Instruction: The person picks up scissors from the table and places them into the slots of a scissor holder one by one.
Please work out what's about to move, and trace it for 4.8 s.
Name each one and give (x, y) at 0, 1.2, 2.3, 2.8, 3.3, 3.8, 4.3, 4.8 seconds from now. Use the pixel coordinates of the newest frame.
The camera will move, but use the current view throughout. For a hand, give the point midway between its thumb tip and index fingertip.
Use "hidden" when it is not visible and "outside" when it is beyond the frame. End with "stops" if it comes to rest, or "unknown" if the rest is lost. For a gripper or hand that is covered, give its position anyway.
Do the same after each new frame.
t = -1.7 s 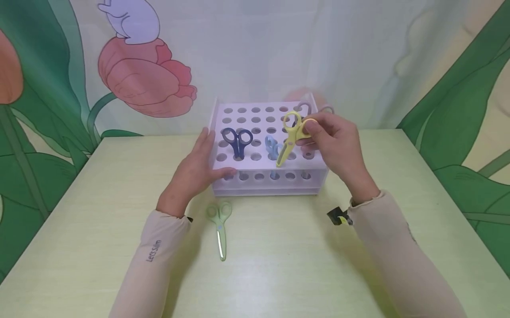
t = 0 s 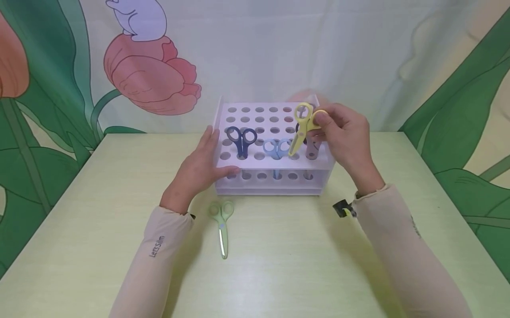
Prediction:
yellow scissors: (302, 129) (273, 119) (273, 137) stops
right hand: (309, 117) (275, 109) (277, 126) (255, 141) (241, 191) (288, 166) (319, 152) (313, 151)

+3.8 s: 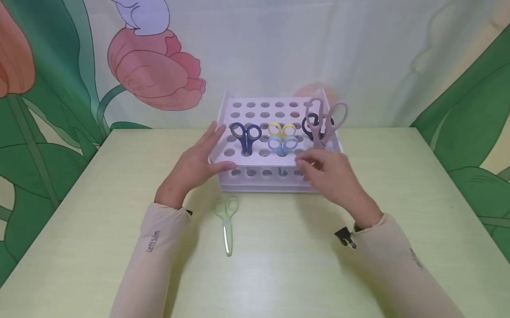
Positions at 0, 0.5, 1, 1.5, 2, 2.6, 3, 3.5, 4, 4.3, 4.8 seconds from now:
light green scissors: (227, 223) (227, 223) (227, 223) (227, 223) (228, 226) (241, 220) (244, 213) (248, 204) (249, 198) (246, 197) (233, 190)
left hand: (233, 147) (224, 150) (220, 185) (222, 203) (224, 209) (230, 208) (230, 203) (236, 198) (241, 192) (240, 187) (229, 176)
right hand: (293, 163) (326, 149) (320, 148) stops

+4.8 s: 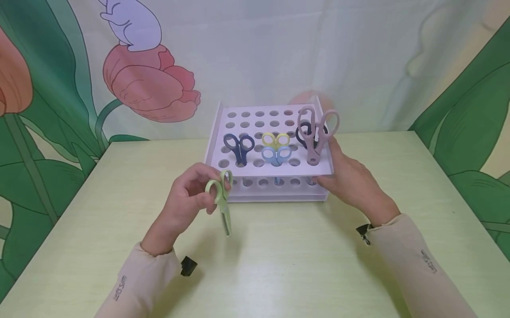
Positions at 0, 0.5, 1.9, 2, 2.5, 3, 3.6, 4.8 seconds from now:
light green scissors: (223, 202) (226, 195) (216, 130) (216, 130) (230, 131) (239, 141) stops
left hand: (219, 188) (222, 172) (203, 122) (204, 122) (222, 125) (230, 137) (231, 138) (237, 140)

